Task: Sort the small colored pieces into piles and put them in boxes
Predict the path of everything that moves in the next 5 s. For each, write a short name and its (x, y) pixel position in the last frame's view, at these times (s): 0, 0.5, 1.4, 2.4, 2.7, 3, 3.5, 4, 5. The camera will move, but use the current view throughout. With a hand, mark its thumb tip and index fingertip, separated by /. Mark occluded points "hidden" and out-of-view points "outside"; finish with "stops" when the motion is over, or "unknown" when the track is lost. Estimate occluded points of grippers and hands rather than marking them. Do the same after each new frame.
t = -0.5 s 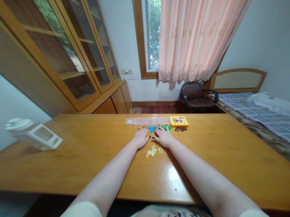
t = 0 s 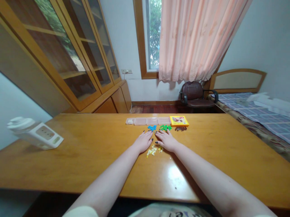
pile of small cream pieces: (152, 151) (153, 150) hidden (141, 135) (140, 135) (139, 135) (137, 134) (139, 131) (137, 132)
pile of small yellow pieces: (160, 149) (161, 149) hidden hidden hidden (143, 136) (139, 133) (139, 132) (138, 130)
left hand: (152, 140)/(155, 133) (153, 154)/(153, 141) (168, 148)/(165, 137) (139, 135)/(139, 127) (146, 151)/(144, 137) (146, 142)/(141, 131) (137, 137)/(136, 128) (139, 135)/(139, 127) (131, 135)/(132, 135)
right hand: (156, 142)/(154, 134) (159, 156)/(158, 139) (167, 133)/(166, 130) (159, 141)/(157, 138) (145, 138)/(142, 133) (145, 135)/(145, 130) (143, 143)/(141, 135) (136, 141)/(139, 132) (144, 132)/(140, 129)

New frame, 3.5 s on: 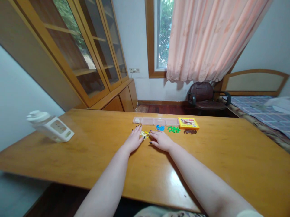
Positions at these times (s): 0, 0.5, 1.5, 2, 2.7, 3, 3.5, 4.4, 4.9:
left hand: (143, 137)/(143, 127) (145, 134)/(146, 127) (138, 134)/(139, 134) (141, 137)/(144, 136) (141, 137)/(144, 136) (142, 137)/(145, 136) (142, 139)/(147, 136) (143, 136)/(145, 131) (144, 137)/(145, 131)
right hand: (150, 143)/(147, 135) (143, 141)/(146, 131) (151, 132)/(147, 129) (151, 133)/(148, 131) (151, 133)/(148, 132) (151, 133)/(148, 133) (151, 133)/(148, 133) (151, 133)/(148, 130) (151, 132)/(149, 130)

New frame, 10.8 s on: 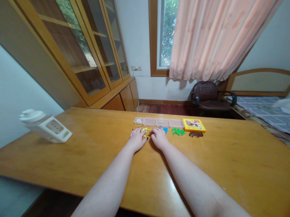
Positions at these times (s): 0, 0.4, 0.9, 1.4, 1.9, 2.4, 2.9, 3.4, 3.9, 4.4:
left hand: (146, 138)/(146, 131) (148, 139)/(148, 132) (148, 141)/(148, 135) (159, 149)/(155, 136) (159, 154)/(153, 141) (143, 138)/(136, 131) (146, 142)/(139, 134) (149, 137)/(146, 129) stops
right hand: (153, 135)/(150, 135) (152, 136)/(147, 133) (155, 132)/(151, 131) (157, 130)/(153, 129) (157, 130)/(153, 130) (155, 131)/(152, 131) (151, 136)/(149, 130) (152, 135)/(150, 129) (151, 135)/(149, 131) (154, 133)/(152, 129)

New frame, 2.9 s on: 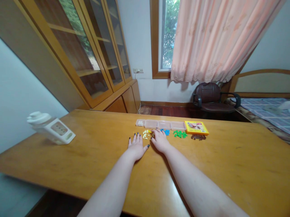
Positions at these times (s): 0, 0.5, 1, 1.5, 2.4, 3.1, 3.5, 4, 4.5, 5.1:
pile of small cream pieces: (145, 134) (148, 135) (147, 133) (149, 134) (151, 137) stops
pile of small yellow pieces: (150, 131) (150, 132) (149, 131) (150, 132) (151, 133) (149, 132) (148, 132) (147, 132) (141, 133) (140, 132)
left hand: (148, 144)/(141, 136) (151, 140)/(147, 131) (150, 142)/(148, 132) (150, 139)/(148, 131) (153, 143)/(150, 133) (151, 140)/(148, 133) (150, 140)/(147, 133) (151, 140)/(151, 133) (147, 140)/(143, 133) (145, 137)/(141, 129)

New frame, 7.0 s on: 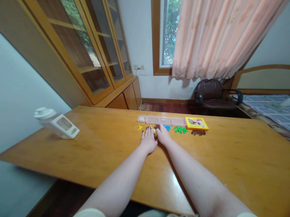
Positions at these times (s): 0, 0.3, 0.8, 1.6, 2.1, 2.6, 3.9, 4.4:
left hand: (158, 139)/(152, 129) (154, 138)/(149, 129) (151, 136)/(149, 128) (155, 138)/(149, 129) (154, 138)/(149, 129) (149, 135)/(139, 128) (147, 133)/(141, 126) (149, 134)/(143, 126)
right hand: (157, 128)/(155, 125) (158, 128)/(156, 133) (155, 129)/(153, 131) (159, 126)/(157, 129) (161, 126)/(158, 127) (159, 128)/(158, 124) (156, 132)/(154, 127) (156, 131)/(154, 131)

